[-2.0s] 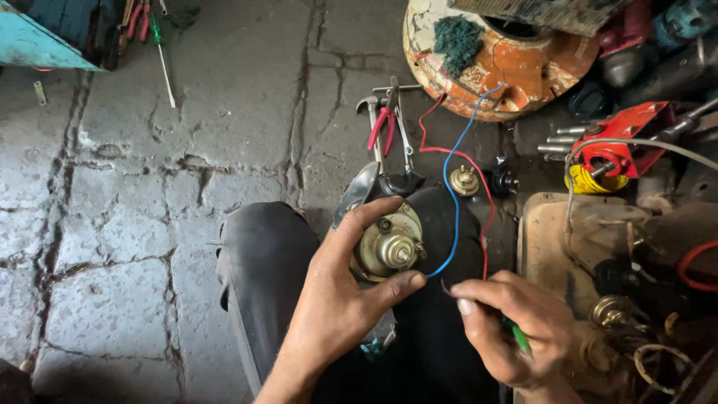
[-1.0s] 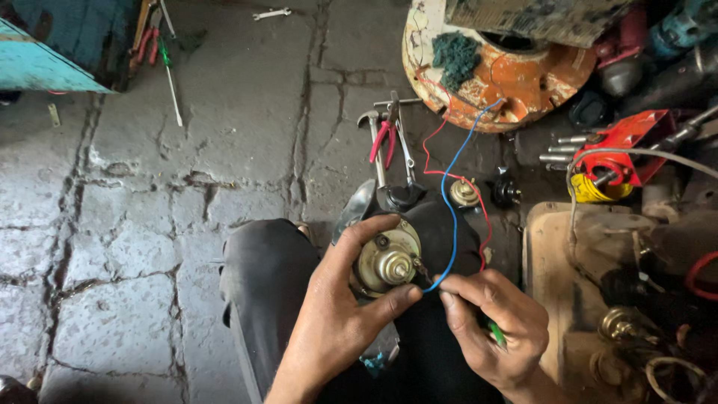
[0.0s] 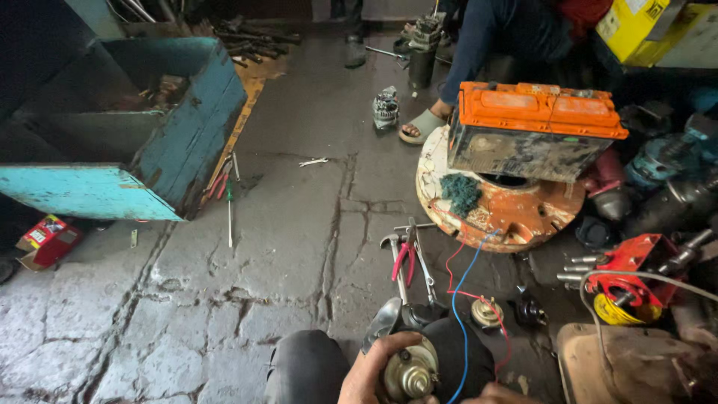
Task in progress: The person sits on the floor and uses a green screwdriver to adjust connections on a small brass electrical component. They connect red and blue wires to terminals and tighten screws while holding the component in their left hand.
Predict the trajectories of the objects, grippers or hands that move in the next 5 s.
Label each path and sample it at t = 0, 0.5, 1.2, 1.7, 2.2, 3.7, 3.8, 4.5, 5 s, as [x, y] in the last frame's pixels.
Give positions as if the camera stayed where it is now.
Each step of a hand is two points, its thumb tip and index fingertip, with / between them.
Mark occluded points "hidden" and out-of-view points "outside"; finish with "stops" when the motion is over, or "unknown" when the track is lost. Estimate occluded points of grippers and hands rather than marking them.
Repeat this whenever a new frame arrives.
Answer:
brass electric horn with black trumpet: [407, 366] [414, 363] [411, 349] [453, 347] [455, 334] [417, 367] [417, 369] [408, 375] [398, 378]
green screwdriver: [528, 399] [529, 336] [319, 172] [564, 317] [550, 360] hidden hidden hidden hidden
red wire: [471, 296] [442, 286] [357, 246] [451, 270] [454, 277] [470, 319] [469, 319] [452, 322] [439, 317]
blue wire: [454, 305] [461, 307] [417, 302] [461, 294] [466, 272] [452, 309] [450, 310] [439, 315] [423, 311]
left hand: [430, 399]/[411, 347] outside/[433, 344] [453, 396]/[427, 334] [449, 342]/[462, 315] [481, 373]/[477, 339] [408, 348]/[417, 348] [407, 351]/[415, 350] [400, 358]/[410, 352] [394, 374]/[404, 366]
right hand: [477, 393]/[472, 385] [482, 334]/[473, 332] [304, 201]/[302, 204] [511, 321]/[497, 305] [483, 350]/[477, 331] outside unknown

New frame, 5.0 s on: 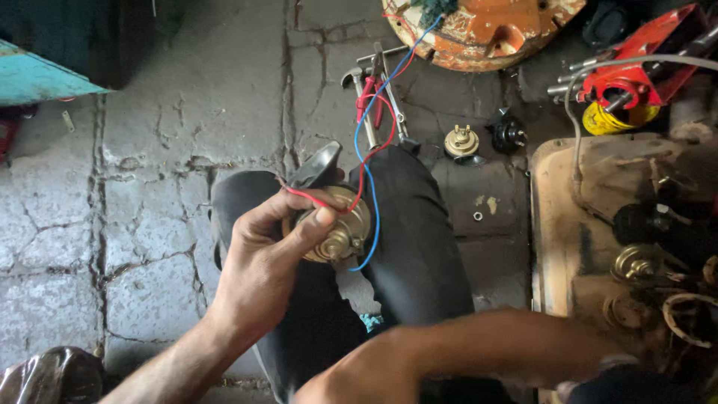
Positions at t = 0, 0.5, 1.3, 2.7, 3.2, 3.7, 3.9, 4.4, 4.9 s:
brass electric horn with black trumpet: [334, 219] [316, 216] [307, 201] [346, 236] [344, 240] [343, 238] [343, 236] [342, 233] [339, 232]
green screwdriver: hidden [507, 346] [419, 217] [437, 291] [423, 285] [413, 274] [418, 270] [420, 261] [416, 257]
red wire: [377, 150] [356, 160] [328, 135] [381, 212] [382, 214] [383, 214] [382, 214] [381, 212] [379, 208]
blue wire: [358, 146] [350, 149] [349, 111] [371, 132] [369, 132] [374, 124] [374, 125] [373, 121] [371, 119]
left hand: [327, 216]/[342, 207] [331, 226]/[339, 215] [338, 245]/[329, 220] [396, 269]/[378, 229] [382, 286]/[377, 227] [382, 281]/[374, 225] [385, 283]/[375, 229] [386, 277]/[375, 228] [384, 271]/[368, 224]
right hand: outside/[372, 394] [505, 378]/[485, 392] [366, 218]/[354, 196] [460, 318]/[453, 273] [443, 314]/[436, 275] [440, 309]/[430, 267] [444, 303]/[433, 262] [430, 272]/[445, 295] [420, 282]/[438, 282]

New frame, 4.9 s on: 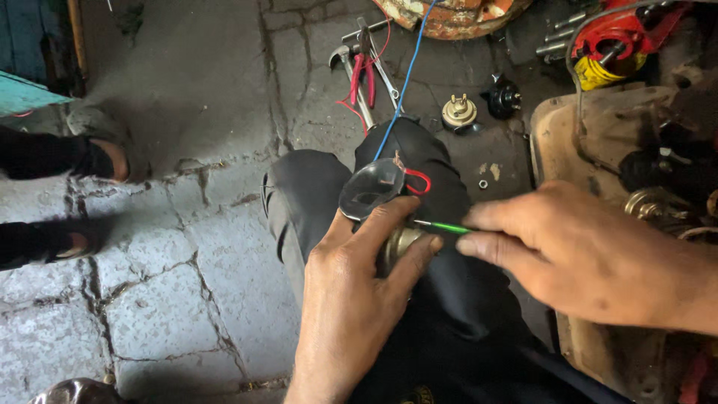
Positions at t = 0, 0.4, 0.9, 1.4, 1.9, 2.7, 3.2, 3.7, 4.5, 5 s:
green screwdriver: [452, 228] [439, 225] [435, 222] [435, 217] [477, 178] [565, 181] [494, 265] [487, 266] [480, 268] [478, 268]
red wire: [421, 181] [415, 182] [416, 175] [416, 173] [419, 183] [416, 171] [410, 177] [397, 169] stops
blue wire: [405, 88] [406, 85] [407, 80] [405, 86] [414, 81] [414, 105] [381, 122] [381, 123] [383, 121] [382, 117]
left hand: [435, 243]/[411, 199] [429, 241]/[408, 202] [431, 237]/[408, 195] [431, 242]/[411, 198] [436, 244]/[416, 201] [414, 227]/[407, 197] [382, 210]/[374, 180] [387, 219]/[375, 187] [394, 217]/[382, 183] [396, 216]/[382, 182]
right hand: [463, 252]/[475, 250] [451, 232]/[476, 258] [488, 238]/[470, 206] [494, 237]/[463, 203] [441, 183]/[434, 140] [503, 182]/[497, 168] [447, 233]/[441, 219] stops

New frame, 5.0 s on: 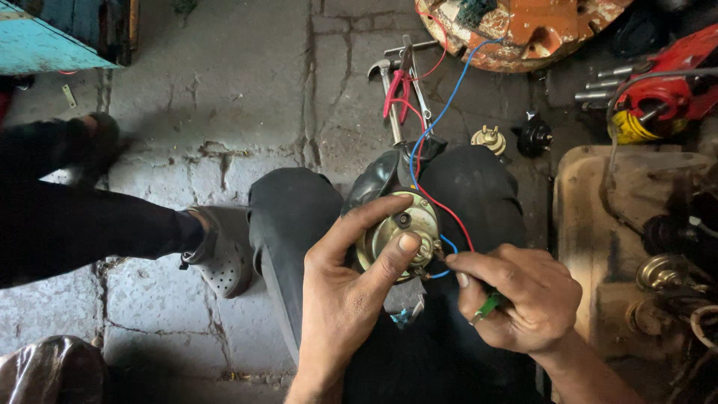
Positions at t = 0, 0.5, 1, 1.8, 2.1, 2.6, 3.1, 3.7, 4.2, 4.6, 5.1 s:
brass electric horn with black trumpet: [396, 224] [397, 225] [397, 226] [393, 223] [391, 222] [391, 219] [390, 220] [386, 217] [383, 216] [381, 214] [393, 222]
green screwdriver: [487, 306] [487, 300] [526, 242] [472, 249] [472, 245] [473, 240] [465, 234] [459, 232] [459, 229] [447, 227] [529, 227]
red wire: [423, 192] [423, 191] [426, 195] [447, 209] [443, 202] [443, 198] [439, 198] [434, 195] [439, 203] [447, 190] [433, 184]
blue wire: [420, 140] [420, 140] [422, 134] [435, 109] [432, 107] [431, 107] [429, 107] [431, 110] [427, 111] [429, 107] [434, 110]
left hand: [416, 240]/[407, 203] [417, 241]/[407, 203] [427, 250]/[414, 209] [445, 254]/[423, 211] [446, 250]/[421, 210] [449, 249]/[421, 208] [447, 247]/[421, 207] [442, 244]/[416, 206] [440, 243]/[414, 204] [433, 242]/[410, 201] [435, 243]/[418, 206]
right hand: [460, 267]/[457, 255] [458, 267]/[456, 255] [513, 270]/[492, 211] [496, 282]/[485, 260] [487, 277]/[478, 257] [490, 271]/[486, 245] [482, 242]/[472, 234] [469, 244]/[458, 233] [472, 248]/[484, 247] [487, 244]/[481, 234] [526, 250]/[498, 216]

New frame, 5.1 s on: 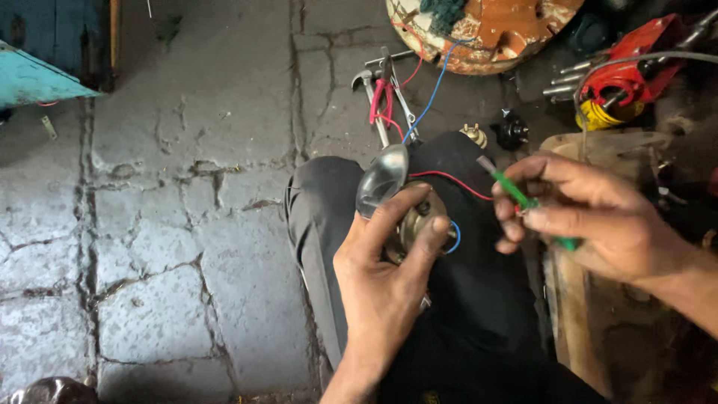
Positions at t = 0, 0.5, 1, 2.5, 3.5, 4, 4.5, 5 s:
brass electric horn with black trumpet: [402, 209] [409, 211] [405, 213] [405, 220] [419, 216] stops
green screwdriver: [525, 202] [474, 210] [456, 228] [447, 230] [507, 236] [507, 236] [508, 235] [501, 239]
red wire: [432, 173] [407, 129] [409, 168] [406, 161] [453, 201] stops
blue wire: [431, 101] [435, 109] [429, 116] [424, 124] [435, 118] [429, 126] stops
left hand: [443, 224]/[423, 191] [432, 222]/[419, 194] [430, 229]/[415, 197] [445, 243]/[411, 199] [460, 236]/[382, 176] [465, 246]/[398, 175] stops
right hand: [525, 223]/[496, 196] [490, 236]/[474, 220] [457, 252]/[460, 212] [439, 263]/[427, 201] [487, 249]/[485, 241] [486, 252]/[484, 246] [488, 253]/[488, 243] [483, 256]/[482, 245]

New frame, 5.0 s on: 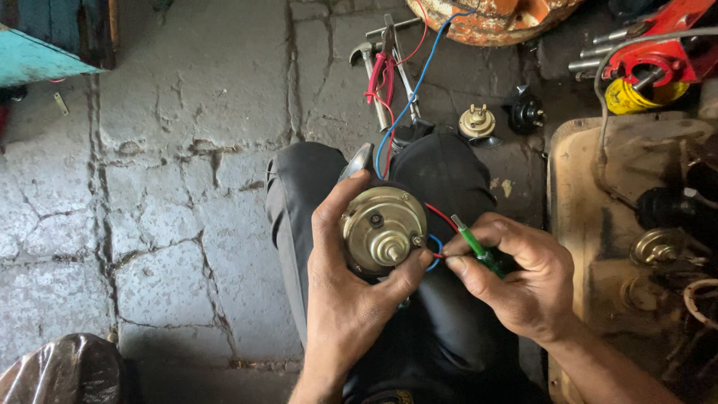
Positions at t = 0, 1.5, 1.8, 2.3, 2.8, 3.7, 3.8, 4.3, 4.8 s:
brass electric horn with black trumpet: [381, 224] [377, 213] [381, 215] [371, 216] [369, 215] [366, 212] [367, 214] [365, 211] [363, 208]
green screwdriver: [476, 247] [455, 276] [453, 260] [435, 254] [434, 250] [442, 248] [453, 249] [422, 237] [420, 230]
red wire: [427, 205] [421, 183] [420, 188] [409, 185] [406, 185] [403, 183] stops
blue wire: [395, 123] [416, 128] [414, 129] [409, 127] [407, 127] [406, 122] [405, 123] [405, 120] [403, 117]
left hand: [426, 256]/[360, 178] [420, 257]/[364, 195] [422, 261]/[367, 198] [414, 260]/[357, 202] [414, 256]/[357, 205] [409, 250]/[348, 199] [411, 246]/[351, 200] [410, 253]/[347, 197] [409, 250]/[343, 191]
right hand: [455, 263]/[454, 252] [474, 294]/[483, 263] [466, 277]/[473, 254] [449, 275]/[457, 254] [445, 275]/[454, 252] [460, 270]/[440, 236] [459, 265]/[444, 240] [469, 258]/[446, 218] [423, 244]/[427, 242]

